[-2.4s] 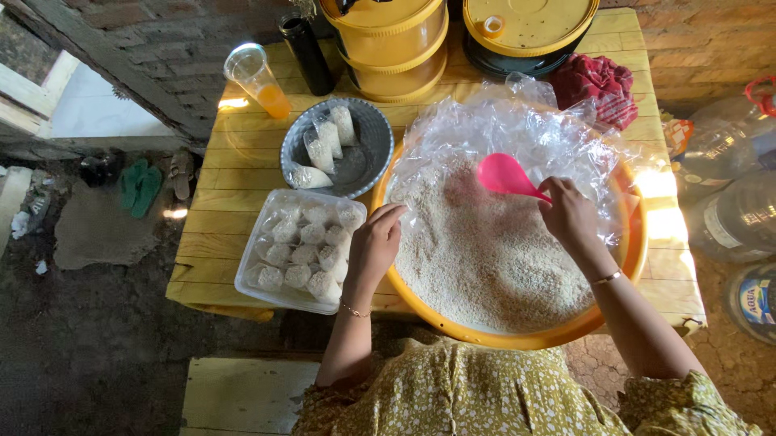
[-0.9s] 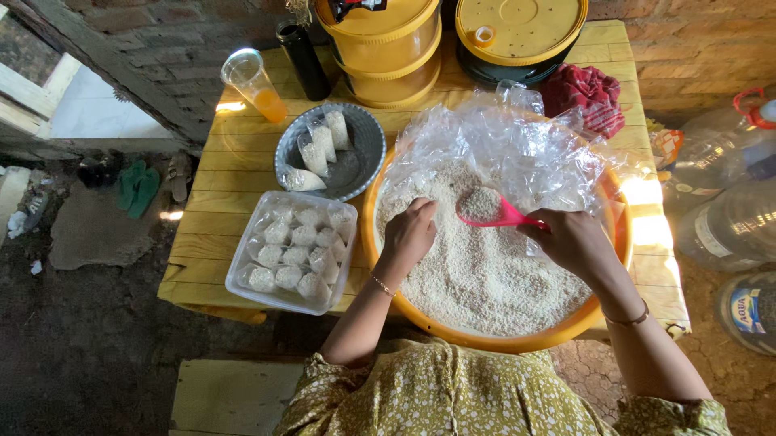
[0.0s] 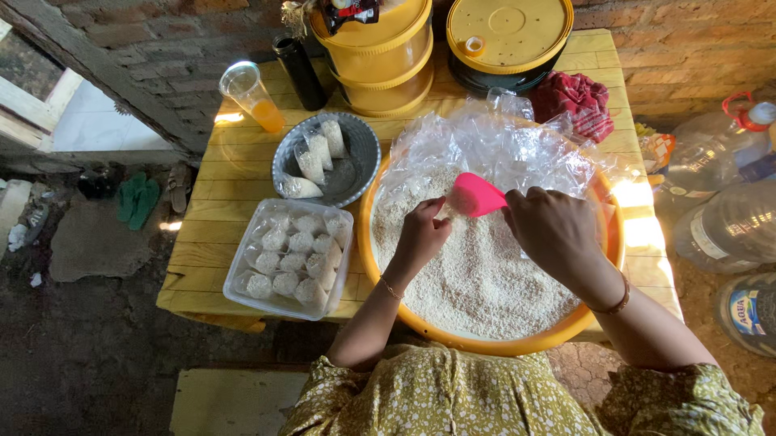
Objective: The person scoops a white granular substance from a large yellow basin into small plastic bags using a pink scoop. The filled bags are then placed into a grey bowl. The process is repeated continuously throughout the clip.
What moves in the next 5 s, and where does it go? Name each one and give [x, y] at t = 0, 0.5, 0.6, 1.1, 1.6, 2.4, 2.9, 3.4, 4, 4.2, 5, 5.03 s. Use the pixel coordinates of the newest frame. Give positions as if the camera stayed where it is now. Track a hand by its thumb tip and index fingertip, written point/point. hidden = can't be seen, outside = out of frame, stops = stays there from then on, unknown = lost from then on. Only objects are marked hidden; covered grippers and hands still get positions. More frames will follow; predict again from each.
pink plastic scoop: [478, 196] [450, 183] [441, 188] [428, 198] [452, 215] [460, 199] [465, 194] [461, 200] [451, 187] [473, 200] [436, 221] [434, 220]
small clear plastic bag: [450, 218] [446, 218] [448, 225] [439, 234] [405, 225] [411, 227] [425, 222] [432, 221] [431, 224] [429, 220] [409, 242] [409, 242]
left hand: [446, 220]/[445, 197] [441, 226]/[442, 201] [439, 228]/[444, 202] [430, 225]/[429, 223] [392, 219]/[399, 211] [403, 227]/[409, 211] [419, 221]/[422, 206] [429, 221]/[428, 204] [427, 220]/[424, 203] [421, 219]/[422, 200] [397, 235]/[398, 231] [396, 236]/[398, 231]
right hand: [504, 212]/[522, 214] [493, 214]/[459, 200] [472, 223]/[447, 212] [451, 235]/[453, 229] [485, 229]/[480, 223] [480, 206]/[479, 199] [500, 216]/[498, 204] [496, 222]/[492, 209] [483, 222]/[479, 206] [507, 220]/[507, 211] [457, 228]/[455, 224] [454, 227]/[452, 222]

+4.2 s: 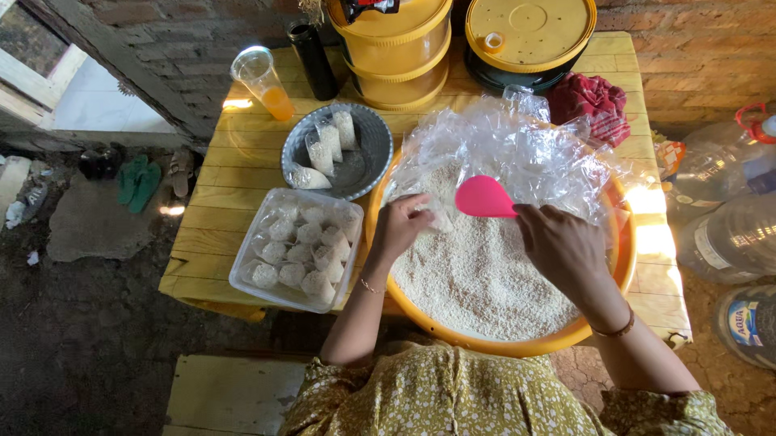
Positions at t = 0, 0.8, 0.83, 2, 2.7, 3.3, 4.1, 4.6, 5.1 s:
pink plastic scoop: [485, 199] [443, 219] [441, 217] [477, 209] [468, 194] [453, 193] [487, 173] [497, 167] [501, 167]
small clear plastic bag: [438, 217] [416, 239] [416, 238] [441, 228] [440, 230] [436, 225] [380, 154] [355, 144] [361, 144]
left hand: [430, 216]/[431, 196] [404, 231]/[405, 227] [403, 232]/[405, 227] [434, 224]/[437, 215] [431, 222]/[432, 209] [431, 218]/[426, 204] [373, 140]/[378, 132] [351, 128]/[356, 125] [364, 113]/[361, 116]
right hand: [519, 221]/[519, 211] [464, 227]/[462, 223] [461, 225]/[459, 220] [515, 241]/[510, 227] [502, 225]/[498, 213] [480, 229]/[478, 213] [508, 208]/[513, 196] [519, 203]/[524, 191] [520, 202]/[525, 190]

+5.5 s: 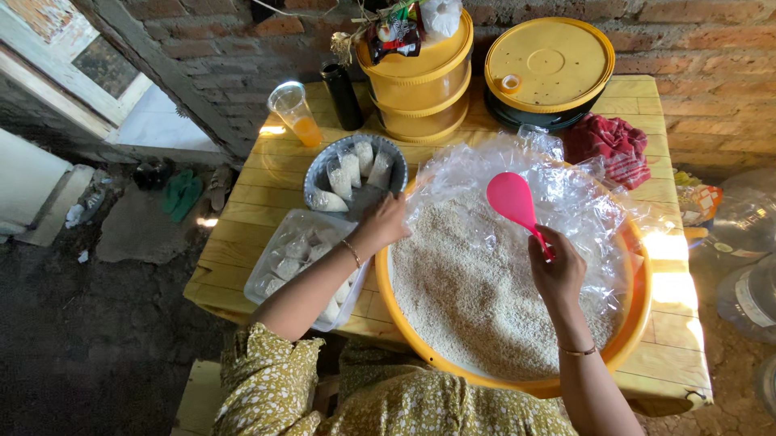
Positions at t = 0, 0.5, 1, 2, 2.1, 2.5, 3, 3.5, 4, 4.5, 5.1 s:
pink plastic scoop: [513, 200] [521, 197] [523, 213] [416, 184] [426, 176] [516, 178] [438, 207] [448, 257] [454, 239] [472, 226] [479, 243]
small clear plastic bag: [418, 200] [415, 206] [462, 263] [404, 274] [396, 276] [394, 258] [396, 263] [390, 258] [391, 255] [412, 245] [451, 251]
left hand: [409, 225]/[401, 194] [398, 214]/[397, 200] [446, 263]/[437, 240] [398, 281]/[395, 276] [391, 282]/[391, 277] [387, 264]/[389, 256] [384, 267]/[386, 258] [376, 262]/[377, 251] [380, 262]/[381, 247] [401, 253]/[407, 234] [442, 250]/[447, 241]
right hand: [532, 240]/[539, 227] [532, 242]/[541, 231] [484, 266]/[495, 262] [423, 224]/[430, 220] [430, 218]/[437, 213] [519, 221]/[545, 223] [459, 219]/[458, 212] [484, 266]/[486, 272] [485, 257]/[484, 266] [494, 244]/[500, 246] [508, 259]/[519, 262]

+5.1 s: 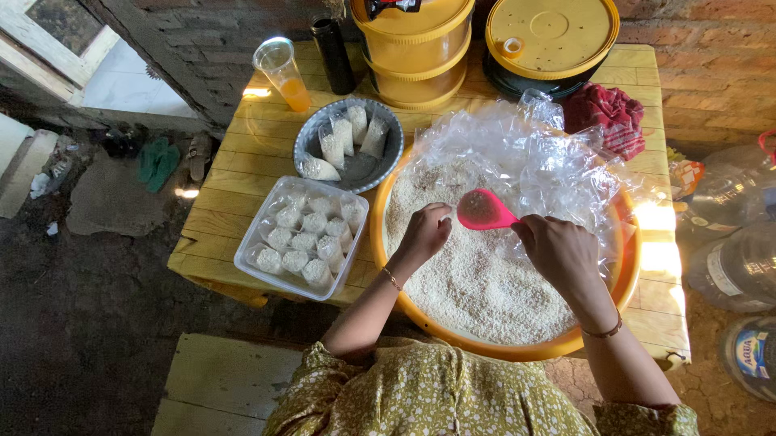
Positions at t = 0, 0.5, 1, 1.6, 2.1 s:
pink plastic scoop: [485, 211] [478, 203] [463, 190] [447, 264] [404, 197]
small clear plastic bag: [453, 220] [454, 218] [434, 213] [400, 213] [381, 215]
left hand: [445, 219]/[449, 210] [446, 219]/[448, 204] [428, 213]/[429, 197] [387, 213]/[394, 200] [374, 212]/[379, 198]
right hand: [515, 227]/[525, 230] [502, 220]/[516, 222] [487, 209]/[504, 213] [480, 256]/[484, 263] [440, 204]/[422, 197]

